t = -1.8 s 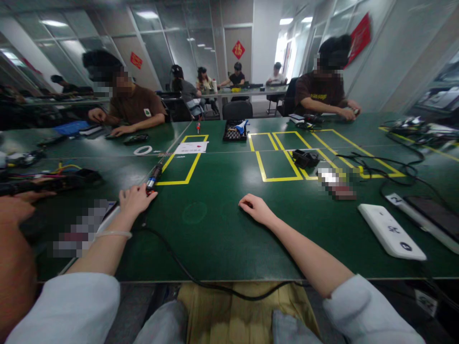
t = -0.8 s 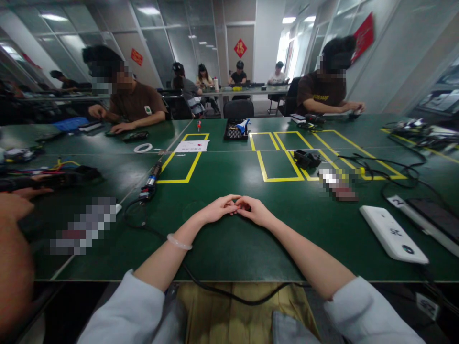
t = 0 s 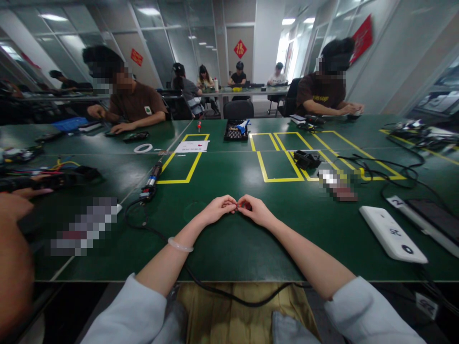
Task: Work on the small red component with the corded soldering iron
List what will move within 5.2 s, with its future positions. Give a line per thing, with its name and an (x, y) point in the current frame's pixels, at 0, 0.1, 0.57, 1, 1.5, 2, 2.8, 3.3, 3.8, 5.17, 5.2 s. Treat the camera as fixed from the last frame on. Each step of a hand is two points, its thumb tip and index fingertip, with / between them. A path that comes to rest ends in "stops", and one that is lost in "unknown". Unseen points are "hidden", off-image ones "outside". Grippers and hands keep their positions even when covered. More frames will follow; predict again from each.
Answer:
black corded soldering iron: (153, 180) (153, 180) (153, 180) (153, 180) (153, 180) (153, 179) (201, 181) (239, 186) (243, 186) (159, 177) (159, 177)
left hand: (237, 207)/(237, 205) (237, 208)/(238, 205) (239, 210)/(238, 206) (239, 209)/(237, 206) (222, 193)/(224, 192) (158, 196)/(147, 191) (205, 199)/(198, 189) (238, 210)/(235, 193) (243, 210)/(237, 192) (159, 192)/(149, 184) (159, 192)/(149, 184)

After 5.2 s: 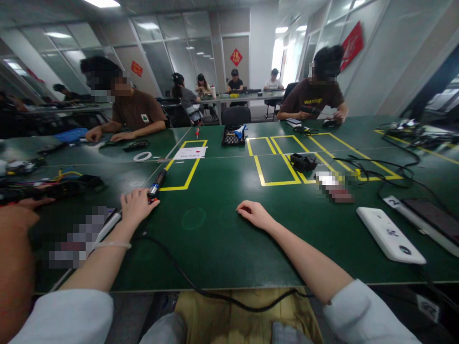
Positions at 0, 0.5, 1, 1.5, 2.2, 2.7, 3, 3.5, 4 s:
black corded soldering iron: (156, 185) (155, 188) (155, 188) (155, 188) (155, 188) (155, 188) (156, 188) (198, 190) (232, 195)
left hand: (157, 200)/(147, 192) (209, 194)/(209, 195) (236, 211)/(238, 203) (236, 210)/(235, 206) (236, 210)/(236, 206) (167, 196)/(157, 186) (161, 204)/(154, 195) (204, 207)/(198, 194) (233, 218)/(233, 199)

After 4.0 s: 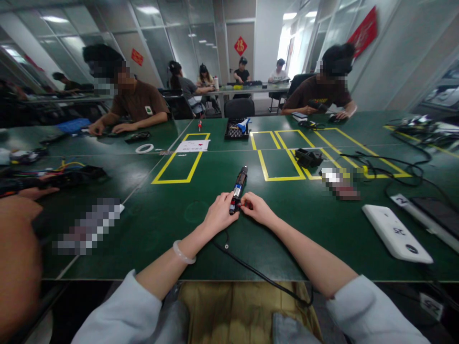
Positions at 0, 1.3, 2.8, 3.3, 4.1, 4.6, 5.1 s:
black corded soldering iron: (238, 188) (185, 182) (154, 180) (154, 180) (154, 180) (154, 180) (164, 182)
left hand: (237, 212)/(237, 193) (184, 199)/(178, 187) (240, 206)/(237, 204) (239, 204)/(238, 204) (239, 205)/(239, 200) (169, 192)/(158, 182) (175, 198)/(167, 192)

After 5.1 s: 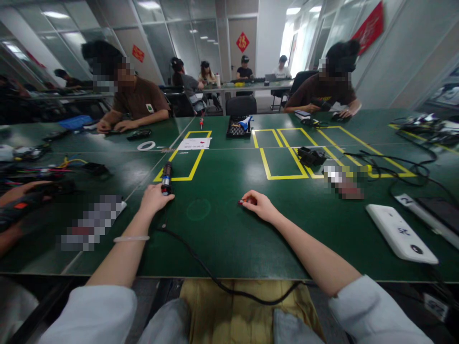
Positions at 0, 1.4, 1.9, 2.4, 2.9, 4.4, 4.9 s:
black corded soldering iron: (166, 179) (242, 185) (241, 183) (192, 181) (155, 178) stops
left hand: (177, 195)/(169, 189) (243, 206)/(239, 192) (240, 202)/(235, 188) (191, 196)/(184, 185) (158, 193)/(146, 189) (242, 202)/(241, 198) (241, 202)/(242, 199)

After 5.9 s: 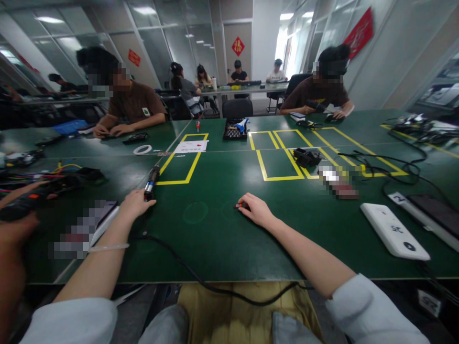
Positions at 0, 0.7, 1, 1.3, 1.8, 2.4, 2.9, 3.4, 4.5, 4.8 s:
black corded soldering iron: (151, 183) (203, 184) (229, 186) (233, 187) (233, 186) (197, 185) (156, 182) stops
left hand: (156, 200)/(147, 194) (208, 202)/(202, 190) (233, 208)/(229, 191) (236, 210)/(234, 192) (238, 206)/(233, 190) (198, 200)/(192, 187) (159, 196)/(149, 187) (179, 189)/(176, 190) (238, 205)/(238, 202) (238, 205)/(238, 202)

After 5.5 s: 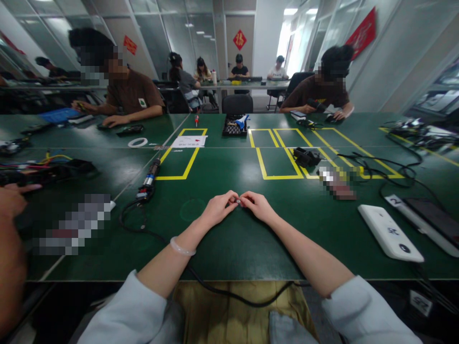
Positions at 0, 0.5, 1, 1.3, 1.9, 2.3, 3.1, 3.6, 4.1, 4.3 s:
black corded soldering iron: (150, 179) (150, 179) (150, 179) (150, 179) (156, 174) (208, 176) (237, 184) (237, 182) (210, 174) (184, 171)
left hand: (237, 205)/(239, 201) (237, 204)/(238, 202) (233, 198)/(235, 197) (191, 181)/(187, 173) (166, 189)/(154, 184) (212, 195)/(208, 182) (236, 206)/(235, 187) (236, 202)/(232, 186) (207, 190)/(202, 176) (185, 184)/(177, 175)

